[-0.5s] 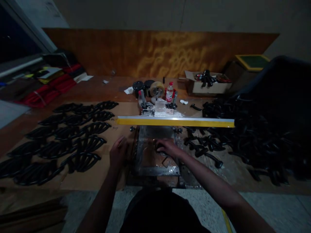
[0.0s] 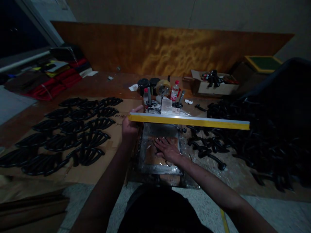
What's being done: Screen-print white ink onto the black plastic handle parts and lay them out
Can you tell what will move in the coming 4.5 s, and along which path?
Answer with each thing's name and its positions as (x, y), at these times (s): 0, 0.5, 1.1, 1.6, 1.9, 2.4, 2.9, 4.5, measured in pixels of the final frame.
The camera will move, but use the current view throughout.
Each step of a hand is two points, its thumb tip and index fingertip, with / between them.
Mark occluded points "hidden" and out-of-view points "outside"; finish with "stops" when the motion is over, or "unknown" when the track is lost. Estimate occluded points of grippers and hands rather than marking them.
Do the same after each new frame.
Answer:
aluminium screen-printing frame: (180, 120) (171, 147) (167, 147) (167, 148) (171, 141) (181, 121) (181, 121) (167, 147)
ink-covered squeegee: (167, 106) (167, 106) (163, 150) (161, 138) (165, 109) (165, 109) (165, 109) (162, 144)
black plastic handle: (164, 145) hidden hidden hidden hidden (155, 152) (119, 147) (123, 148)
left hand: (137, 111)/(142, 111) (142, 146)/(145, 142) (147, 152)/(146, 146) (147, 151)/(145, 145) unknown
right hand: (157, 152)/(154, 143) (189, 131)/(188, 128) (170, 151)/(166, 151) (165, 144)/(161, 138) (188, 119)/(188, 121) (162, 155)/(160, 155) (205, 148)/(202, 145) (169, 150)/(165, 149)

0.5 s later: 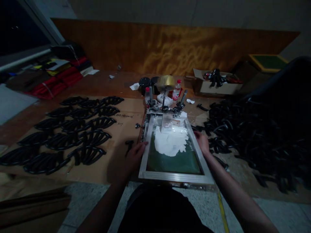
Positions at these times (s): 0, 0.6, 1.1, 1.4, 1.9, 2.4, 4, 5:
aluminium screen-printing frame: (173, 148) (169, 147) (169, 148) (173, 141) (185, 121) (185, 121) (169, 147) (187, 122)
ink-covered squeegee: (168, 122) (166, 151) (164, 139) (169, 110) (169, 110) (169, 110) (163, 144) (168, 106)
black plastic handle: hidden hidden hidden hidden (157, 153) (120, 146) (124, 148) (124, 148)
black plastic handle: hidden hidden hidden hidden hidden (200, 146) hidden (164, 144)
left hand: (144, 146)/(147, 142) (148, 151)/(148, 145) (148, 151)/(146, 144) unknown
right hand: (191, 131)/(190, 128) (172, 151)/(167, 151) (167, 144)/(163, 138) (191, 119)/(190, 121) (164, 155)/(162, 155) (207, 149)/(203, 145) (170, 150)/(167, 149) (168, 149)/(168, 146)

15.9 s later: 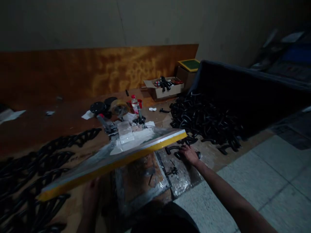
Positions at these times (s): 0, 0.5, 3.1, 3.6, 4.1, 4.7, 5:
aluminium screen-printing frame: (124, 155) (124, 155) (124, 155) (124, 155) (134, 178) (140, 172) (141, 172)
ink-covered squeegee: (125, 133) (125, 133) (125, 133) (125, 133) (125, 133) (137, 175) (137, 171)
black plastic handle: (182, 155) (142, 168) hidden (101, 177) (96, 183) (88, 195) (88, 195)
black plastic handle: (172, 149) (172, 149) (172, 149) (153, 154) hidden hidden hidden
left hand: (100, 176)/(102, 176) (92, 172)/(96, 170) unknown
right hand: (184, 152)/(180, 152) (145, 167)/(140, 165) (148, 167)/(146, 170) (160, 157)/(153, 154) (152, 159)/(151, 156) (145, 171)/(143, 172) (145, 172)/(142, 172)

